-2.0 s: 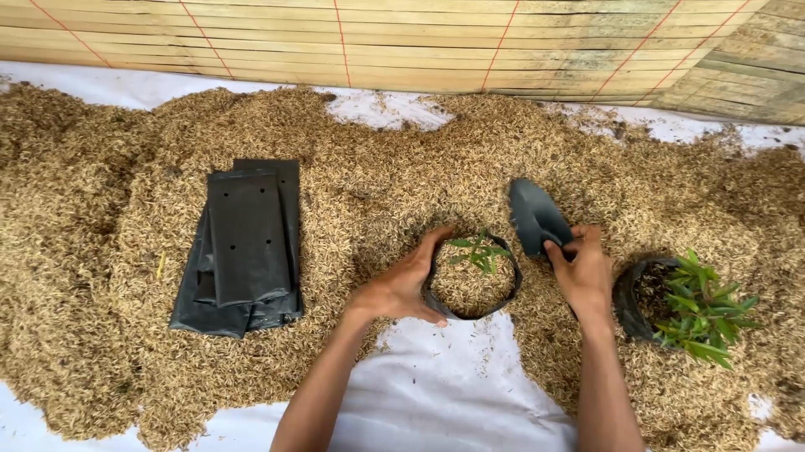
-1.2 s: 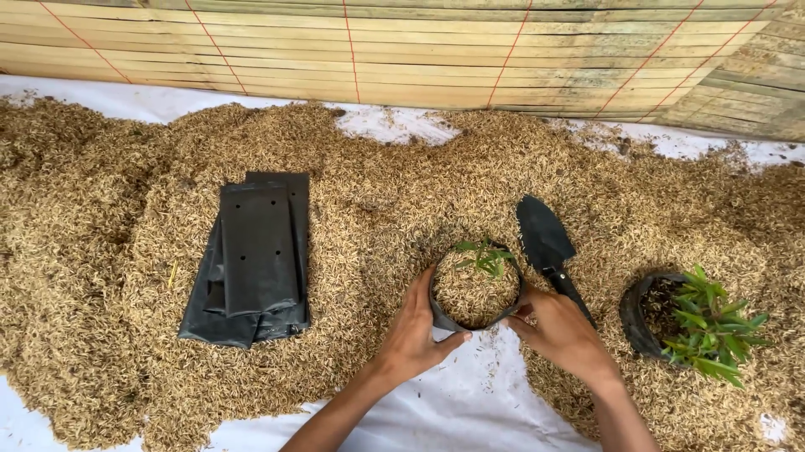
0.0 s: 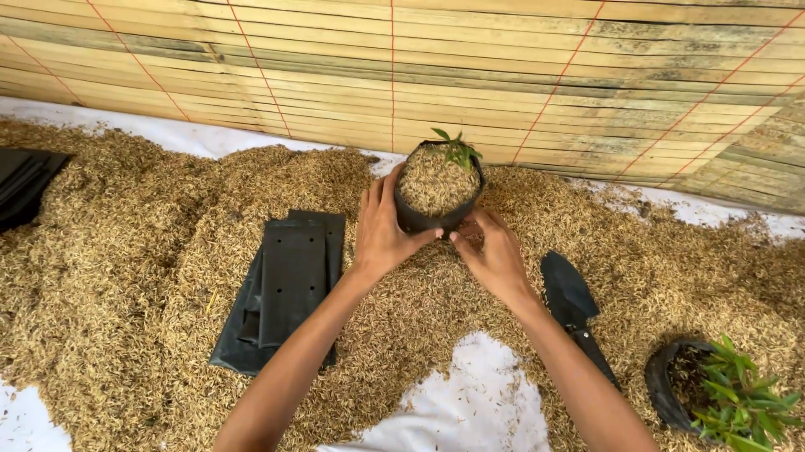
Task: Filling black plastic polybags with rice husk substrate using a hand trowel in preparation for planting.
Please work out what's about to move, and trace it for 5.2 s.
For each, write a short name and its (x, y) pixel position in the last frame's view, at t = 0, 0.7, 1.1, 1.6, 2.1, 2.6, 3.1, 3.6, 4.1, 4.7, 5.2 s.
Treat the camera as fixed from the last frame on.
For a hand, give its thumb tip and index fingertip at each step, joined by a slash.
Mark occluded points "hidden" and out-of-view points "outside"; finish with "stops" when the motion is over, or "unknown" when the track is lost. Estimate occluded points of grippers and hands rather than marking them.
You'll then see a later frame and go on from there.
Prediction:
filled black polybag with seedling: (438, 188) (403, 141) stops
black plastic polybag with holes: (293, 281) (293, 281) (293, 281) (293, 281) (293, 281) (293, 281) (298, 277) (467, 370) (528, 380) (528, 385) (519, 385)
left hand: (439, 237)/(401, 165) (406, 173)/(375, 130) (406, 168)/(376, 130) (393, 165)/(355, 120) (362, 283)/(370, 255) (305, 352)/(305, 318) (305, 334)/(306, 321) (434, 373)/(442, 352) (502, 356)/(510, 351) (495, 364)/(508, 357) (497, 358)/(509, 353)
right hand: (458, 234)/(463, 218) (419, 187)/(429, 148) (422, 191)/(431, 149) (428, 188)/(438, 151) (484, 259)/(475, 243) (569, 335)/(568, 319) (587, 359)/(595, 345) (590, 345)/(593, 326) (547, 399)/(539, 378) (512, 401)/(510, 393) (495, 389)/(491, 393)

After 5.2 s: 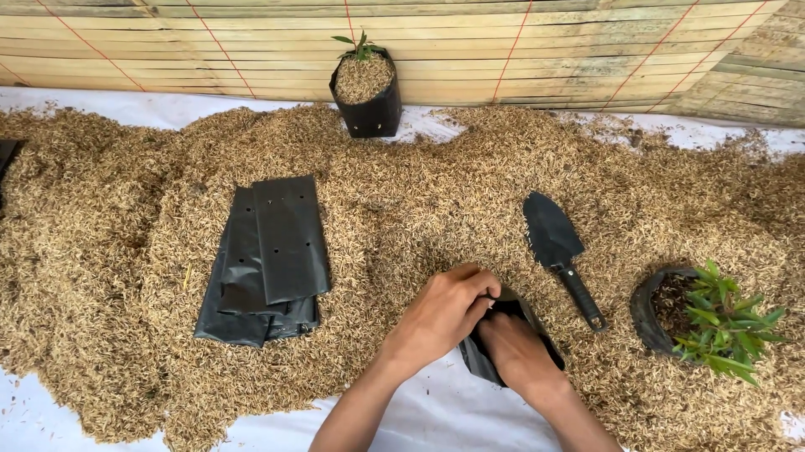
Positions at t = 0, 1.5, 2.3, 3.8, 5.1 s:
dark hand trowel: (558, 250) (558, 250) (558, 250) (578, 250) (587, 145)
black plastic polybag with holes: (509, 329) (519, 319) (501, 314) (480, 300) (479, 301)
left hand: (479, 303)/(490, 296) (472, 300)/(495, 297) (444, 296)/(456, 293) (444, 292)/(459, 280) (440, 293)/(456, 274)
right hand: (487, 335)/(484, 339) (511, 335)/(507, 330) (532, 307)/(525, 293) (590, 294)/(603, 280) (634, 161)/(611, 140)

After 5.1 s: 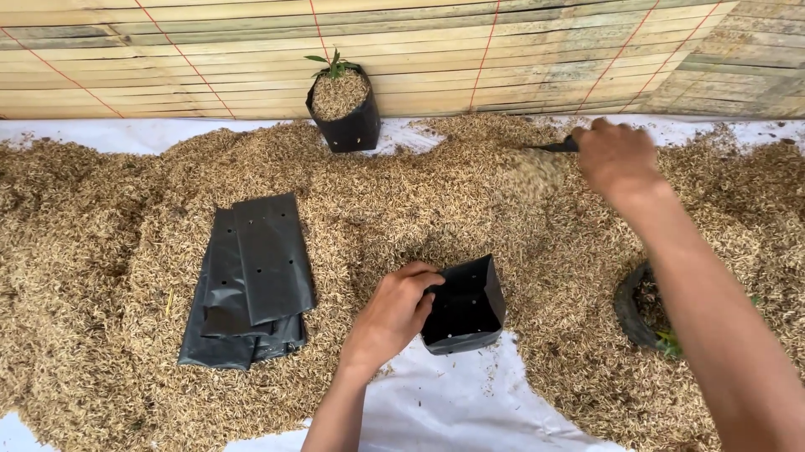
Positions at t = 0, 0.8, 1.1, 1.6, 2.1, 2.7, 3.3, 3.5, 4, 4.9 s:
dark hand trowel: (560, 147) (600, 133) (579, 141) (604, 153) (543, 110) (458, 116) (471, 123) (475, 126) (487, 132) (535, 128)
right hand: (606, 160)/(584, 141) (627, 157)/(638, 143) (609, 162)/(603, 156) (637, 160)/(637, 145) (595, 127)/(575, 101) (496, 136)/(477, 118) (529, 144)/(527, 135) (534, 135)/(538, 116) (524, 142)/(512, 130) (585, 147)/(563, 130)

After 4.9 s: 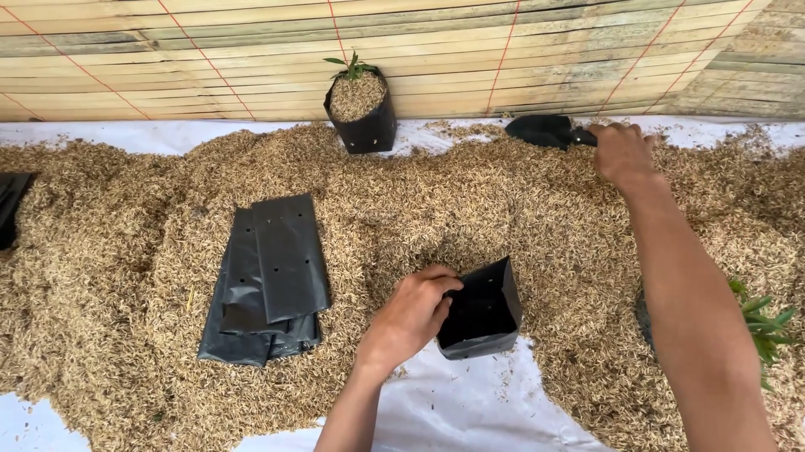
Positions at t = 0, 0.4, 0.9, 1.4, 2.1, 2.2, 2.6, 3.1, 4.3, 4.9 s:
dark hand trowel: (556, 132) (549, 137) (590, 156) (605, 161) (542, 243) (528, 265) (539, 261) (615, 306) (565, 281) (605, 295)
black plastic polybag with holes: (479, 310) (480, 311) (484, 312) (482, 312) (485, 322) (485, 329) (486, 319) (489, 308) stops
left hand: (439, 304)/(456, 288) (439, 306)/(456, 288) (449, 304)/(465, 287) (449, 299)/(468, 290) (450, 307)/(459, 277) (447, 307)/(461, 283) (451, 305)/(458, 279) (452, 302)/(457, 279) (460, 300)/(476, 290) (461, 299)/(473, 281)
right hand: (608, 151)/(586, 133) (570, 142)/(583, 132) (606, 157)/(621, 150) (622, 158)/(652, 161) (566, 230)/(589, 234) (547, 249)/(590, 252) (562, 230)/(594, 235) (637, 336)/(662, 353) (579, 304)/(587, 315) (636, 322)/(637, 324)

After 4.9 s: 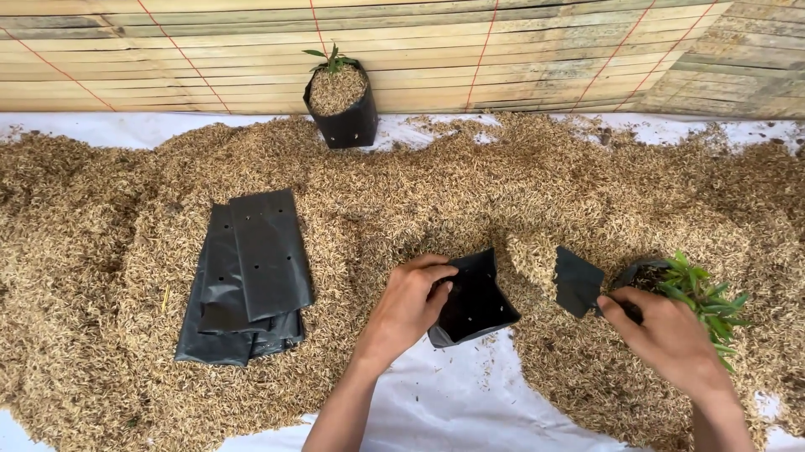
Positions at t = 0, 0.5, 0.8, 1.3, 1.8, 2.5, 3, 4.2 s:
dark hand trowel: (577, 281) (535, 284) (556, 229) (533, 285) (512, 299) (510, 326) (515, 330) (510, 324)
black plastic polybag with holes: (472, 300) (473, 306) (473, 301) (470, 307) (463, 309) (465, 301) (471, 301) (464, 315)
left hand: (442, 289)/(454, 271) (443, 290)/(456, 272) (439, 291)/(444, 255) (426, 307)/(437, 269) (414, 306)/(438, 301) (434, 299)/(445, 278) (435, 306)/(447, 294) (441, 300)/(447, 302)
right hand: (606, 305)/(606, 308) (574, 285)/(609, 294) (583, 261)/(587, 256) (522, 293)/(517, 283) (502, 302)/(504, 294) (487, 327)/(476, 316) (492, 333)/(493, 329) (496, 325)/(486, 314)

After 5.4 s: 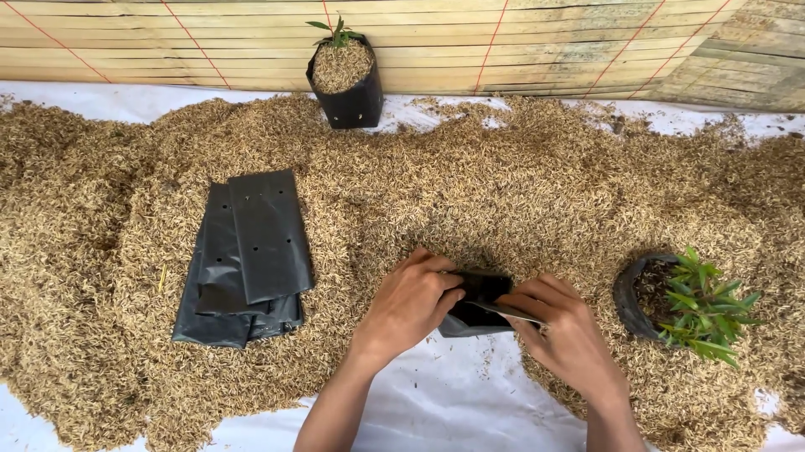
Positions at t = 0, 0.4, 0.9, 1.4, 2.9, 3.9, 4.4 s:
dark hand trowel: (506, 313) (503, 304) (505, 303) (610, 304) (594, 304) (593, 292) (589, 300)
black plastic polybag with holes: (475, 304) (475, 297) (480, 296) (483, 298) (479, 295) (492, 292) (488, 285)
left hand: (452, 292)/(456, 285) (448, 293)/(450, 293) (447, 290)/(442, 284) (444, 291)/(443, 282) (438, 283)/(443, 265) (481, 337)/(483, 321) (473, 336)/(464, 322)
right hand: (507, 319)/(502, 305) (501, 305)/(489, 291) (502, 306)/(501, 289) (583, 294)/(587, 293) (619, 346)/(627, 322) (611, 319)/(631, 307) (632, 325)/(635, 304)

